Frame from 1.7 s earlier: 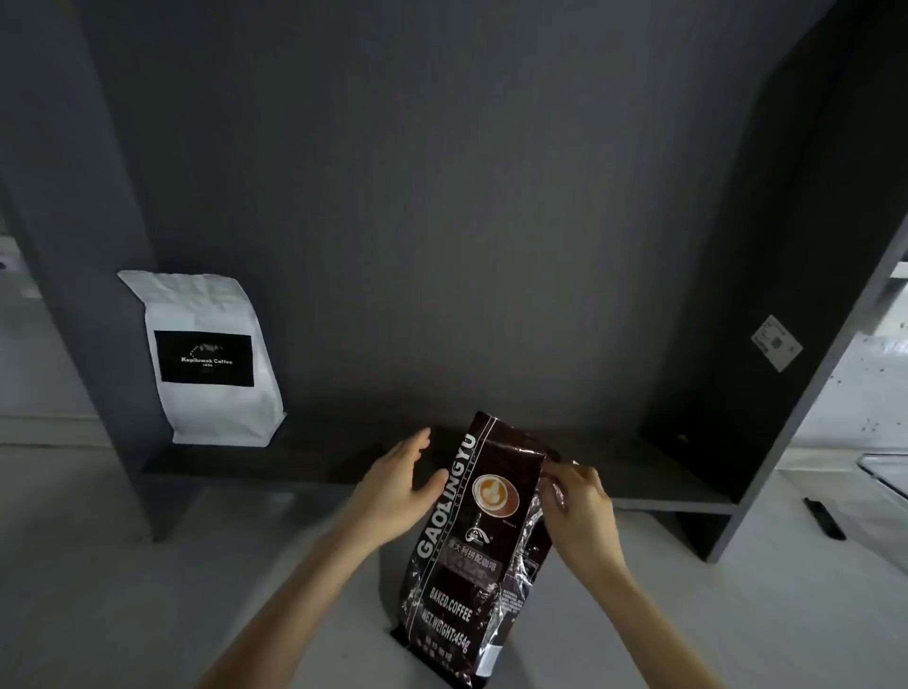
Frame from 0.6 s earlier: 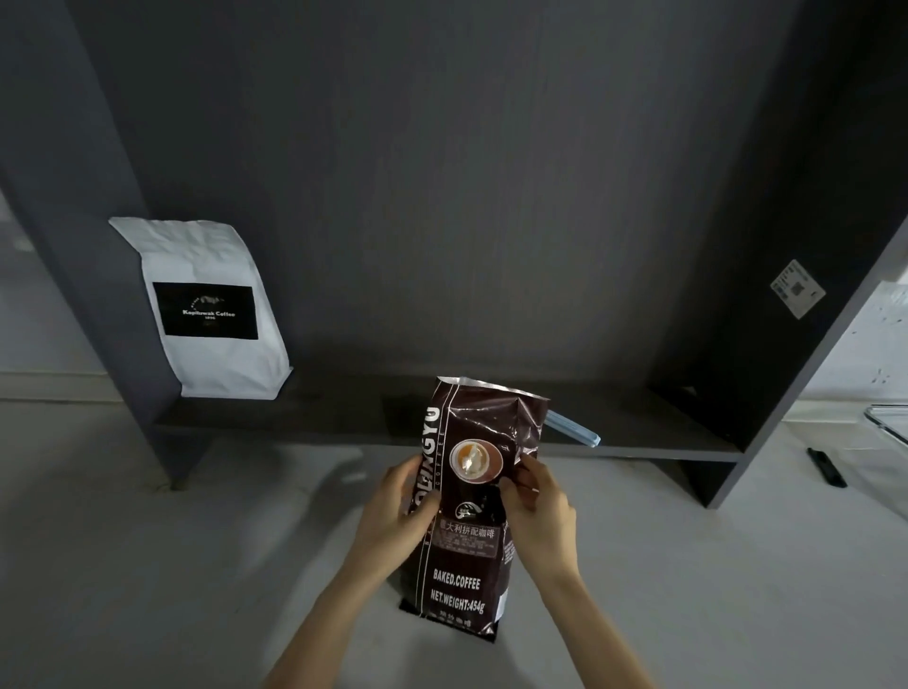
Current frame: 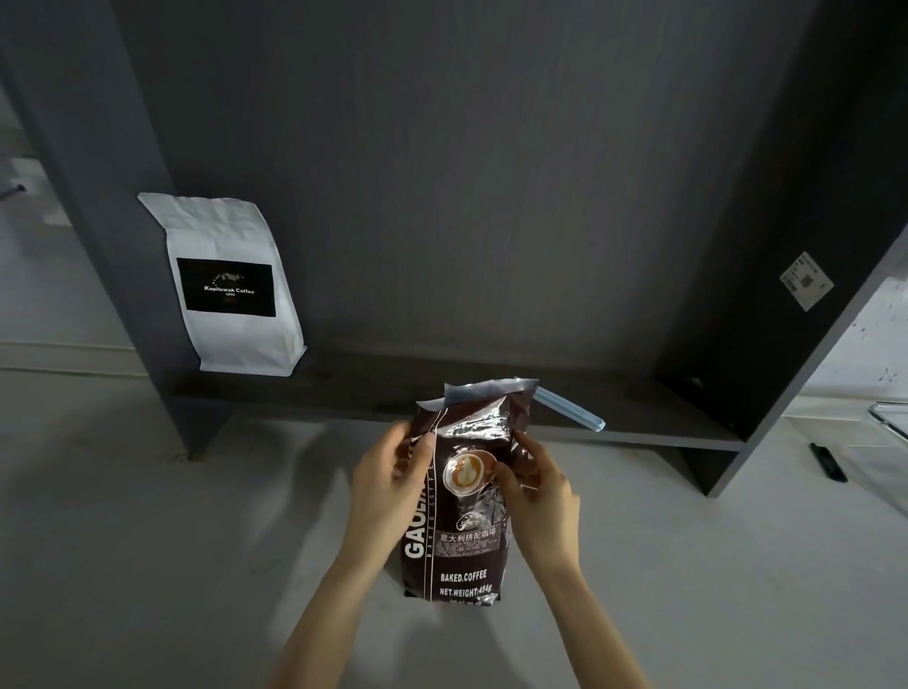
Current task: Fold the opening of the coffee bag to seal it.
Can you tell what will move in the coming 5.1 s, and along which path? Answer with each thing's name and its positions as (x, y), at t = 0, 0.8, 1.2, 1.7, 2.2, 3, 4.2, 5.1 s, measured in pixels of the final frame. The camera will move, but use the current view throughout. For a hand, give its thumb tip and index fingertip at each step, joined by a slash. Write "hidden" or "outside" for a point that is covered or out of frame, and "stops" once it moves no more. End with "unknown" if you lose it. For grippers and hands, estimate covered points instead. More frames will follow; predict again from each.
dark brown coffee bag: (460, 494) (466, 508) (469, 507) (471, 508) (477, 507) (477, 509) (466, 536) (464, 534)
left hand: (435, 432)/(439, 437) (403, 428)/(410, 429) (420, 432)/(444, 420) (421, 425)/(435, 428) (424, 424)/(427, 409) (435, 428)/(435, 414) (415, 471)/(435, 476) (429, 515)/(435, 500)
right hand: (499, 461)/(511, 430) (521, 472)/(516, 481) (532, 451)/(531, 442) (547, 430)/(538, 419) (526, 447)/(553, 396) (534, 452)/(534, 437) (537, 478)/(518, 477) (509, 514)/(516, 523)

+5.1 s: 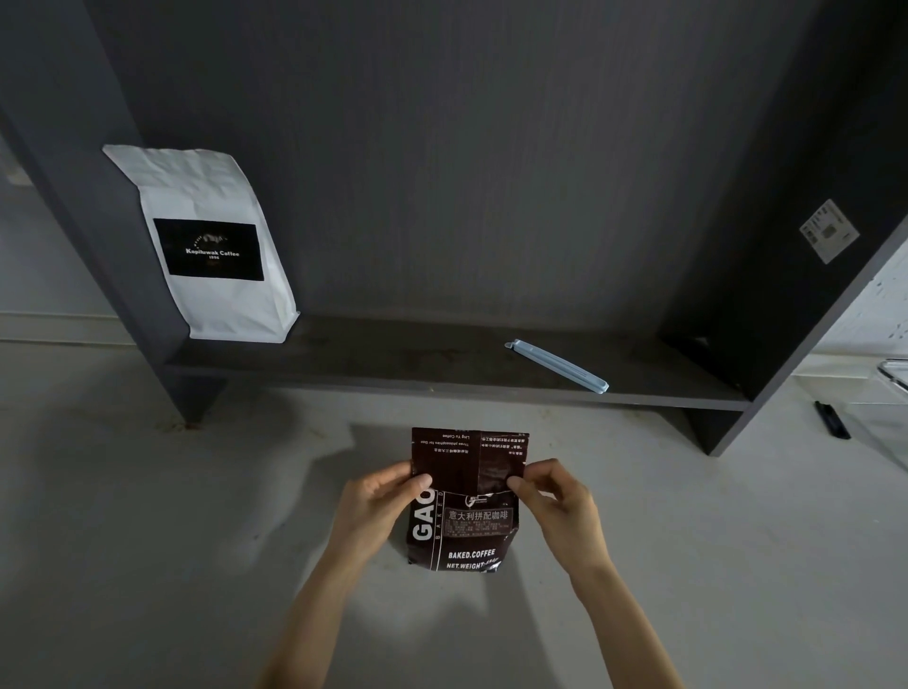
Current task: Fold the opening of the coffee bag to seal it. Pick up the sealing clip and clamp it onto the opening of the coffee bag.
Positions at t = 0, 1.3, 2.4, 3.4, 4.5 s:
dark brown coffee bag: (465, 499) (443, 413) stops
light blue sealing clip: (558, 365) (558, 365) (566, 366) (571, 323) (480, 416)
left hand: (430, 481)/(435, 465) (407, 387)/(402, 385) (533, 361)/(542, 333) (546, 333)/(547, 322) (449, 422)/(458, 423)
right hand: (510, 478)/(518, 487) (479, 387)/(483, 394) (590, 378)/(586, 366) (612, 317)/(619, 291) (506, 394)/(491, 395)

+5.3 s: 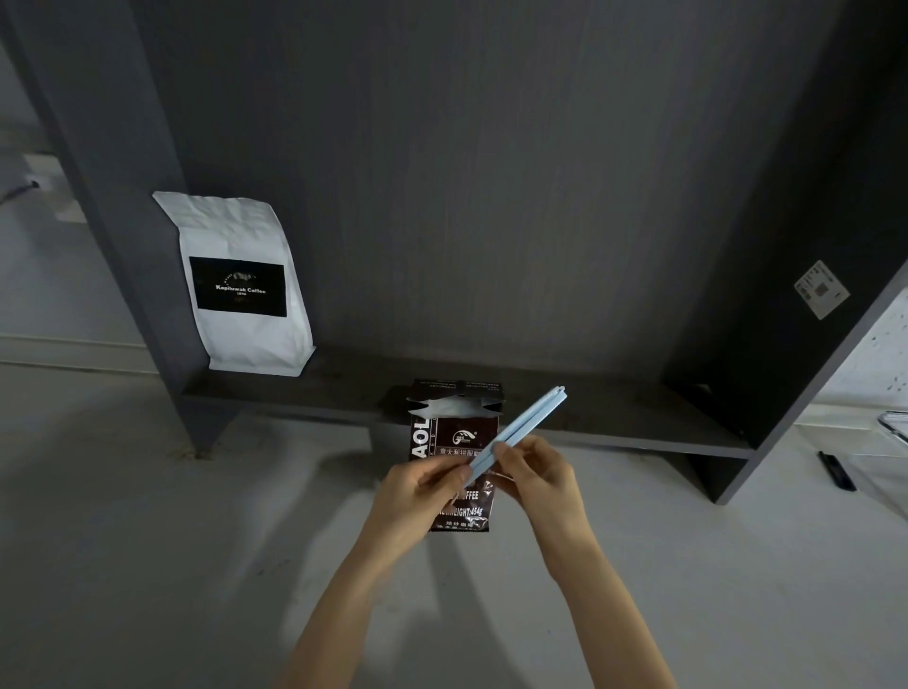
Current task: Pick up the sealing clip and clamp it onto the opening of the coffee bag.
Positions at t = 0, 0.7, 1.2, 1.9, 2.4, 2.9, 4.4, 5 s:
light blue sealing clip: (512, 435) (510, 436) (454, 396) (485, 400) (514, 414) (527, 428) (503, 378) (529, 388)
left hand: (468, 467)/(481, 460) (458, 461)/(472, 458) (449, 443)/(461, 428) (463, 459)/(481, 441) (474, 466)/(490, 450) (476, 465)/(491, 439) (413, 334)/(435, 334) (431, 411)/(434, 401)
right hand: (492, 445)/(489, 452) (485, 450)/(492, 459) (453, 477)/(460, 424) (470, 461)/(464, 446) (483, 459)/(482, 485) (502, 457)/(486, 469) (556, 399)/(550, 387) (569, 412)/(561, 401)

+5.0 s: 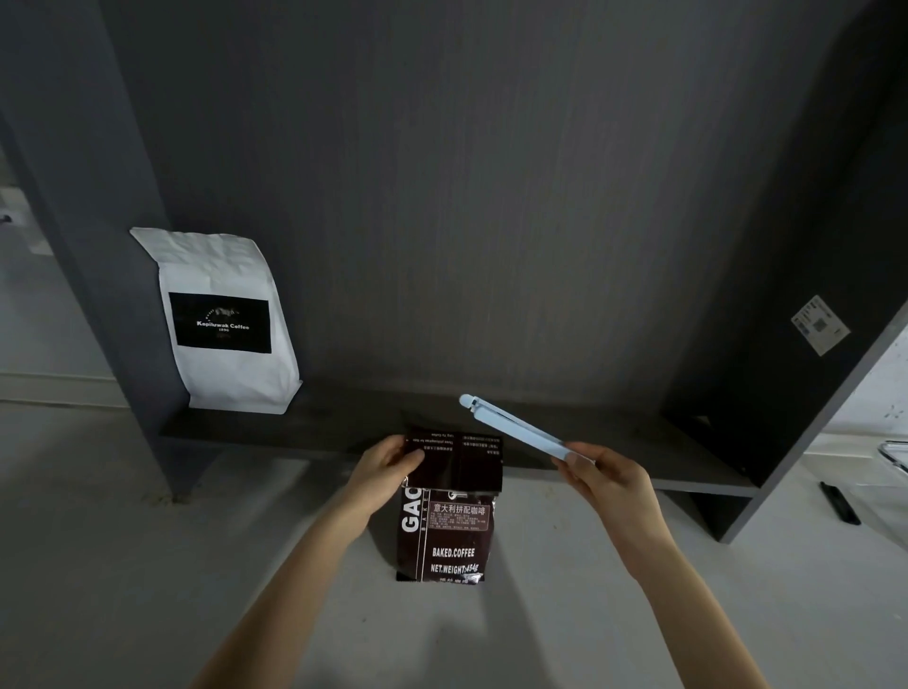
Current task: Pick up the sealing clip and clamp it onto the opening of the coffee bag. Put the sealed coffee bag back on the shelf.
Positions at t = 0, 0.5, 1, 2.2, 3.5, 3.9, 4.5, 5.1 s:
dark brown coffee bag: (448, 507) (454, 534) (450, 535) (444, 537) (451, 527) (449, 510) (414, 423) (335, 334)
light blue sealing clip: (525, 430) (478, 485) (462, 480) (449, 487) (453, 471) (447, 442) (413, 348) (340, 266)
left hand: (423, 454)/(426, 442) (420, 493)/(429, 477) (420, 496)/(419, 477) (422, 498)/(416, 467) (411, 529)/(410, 504) (410, 561)/(410, 521) (372, 468)/(362, 424) (305, 372)/(292, 331)
right hand: (567, 457)/(559, 444) (522, 494)/(515, 486) (504, 493)/(505, 469) (494, 495)/(494, 480) (495, 529)/(499, 499) (478, 564)/(487, 513) (457, 471)/(447, 429) (368, 372)/(366, 335)

